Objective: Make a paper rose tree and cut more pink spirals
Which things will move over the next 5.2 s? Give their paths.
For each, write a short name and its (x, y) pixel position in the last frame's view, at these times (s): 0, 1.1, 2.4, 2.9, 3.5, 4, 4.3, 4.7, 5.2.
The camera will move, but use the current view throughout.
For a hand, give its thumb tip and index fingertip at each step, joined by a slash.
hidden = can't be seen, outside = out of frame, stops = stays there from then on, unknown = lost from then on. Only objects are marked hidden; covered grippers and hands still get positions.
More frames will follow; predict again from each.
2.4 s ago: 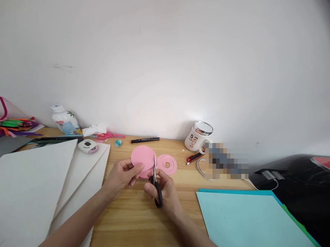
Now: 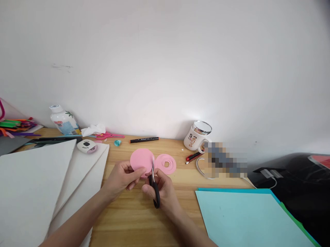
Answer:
left hand: (146, 169)/(141, 178) (145, 167)/(138, 177) (146, 167)/(137, 178) (146, 170)/(137, 179) (144, 167)/(137, 175) (146, 165)/(137, 180) stops

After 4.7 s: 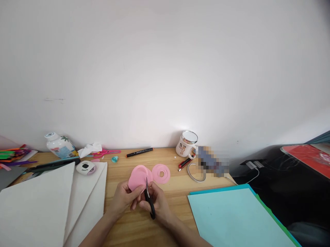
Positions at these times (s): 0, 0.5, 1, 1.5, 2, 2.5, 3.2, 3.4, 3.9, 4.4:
left hand: (145, 186)/(138, 200) (145, 186)/(137, 199) (143, 185)/(138, 195) (142, 187)/(138, 193) (145, 188)/(139, 197) (146, 190)/(139, 195) (145, 187)/(138, 194) (144, 187)/(138, 195) (145, 187)/(143, 193) (145, 187)/(137, 193)

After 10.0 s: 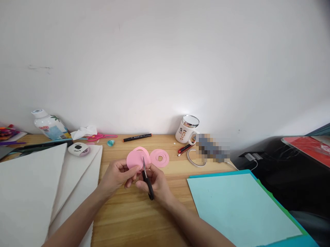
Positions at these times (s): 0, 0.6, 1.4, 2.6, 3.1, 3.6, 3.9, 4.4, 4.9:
right hand: (133, 191)/(141, 175) (134, 188)/(140, 176) (134, 187)/(141, 177) (135, 184)/(142, 177) (134, 189)/(142, 176) (136, 184)/(141, 176) (136, 182)/(140, 177) (133, 188)/(140, 178) (134, 188)/(140, 175)

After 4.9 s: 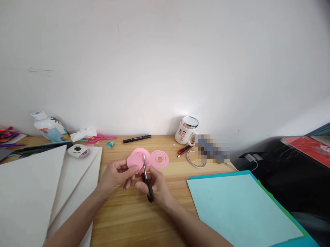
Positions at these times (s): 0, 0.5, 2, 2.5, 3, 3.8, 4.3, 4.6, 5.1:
left hand: (140, 168)/(135, 174) (138, 165)/(133, 173) (139, 168)/(136, 176) (137, 165)/(134, 174) (141, 168)/(134, 179) (140, 167)/(134, 179) (143, 171)/(135, 182) (143, 169)/(136, 181) (140, 167)/(137, 177)

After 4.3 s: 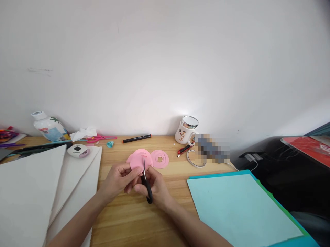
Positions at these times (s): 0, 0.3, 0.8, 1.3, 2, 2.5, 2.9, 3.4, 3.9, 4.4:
left hand: (143, 170)/(135, 182) (142, 169)/(136, 181) (140, 167)/(137, 177) (135, 162)/(131, 176) (140, 169)/(134, 179) (138, 166)/(133, 175) (133, 159)/(129, 170) (137, 163)/(132, 178) (137, 164)/(132, 178) (140, 168)/(136, 179)

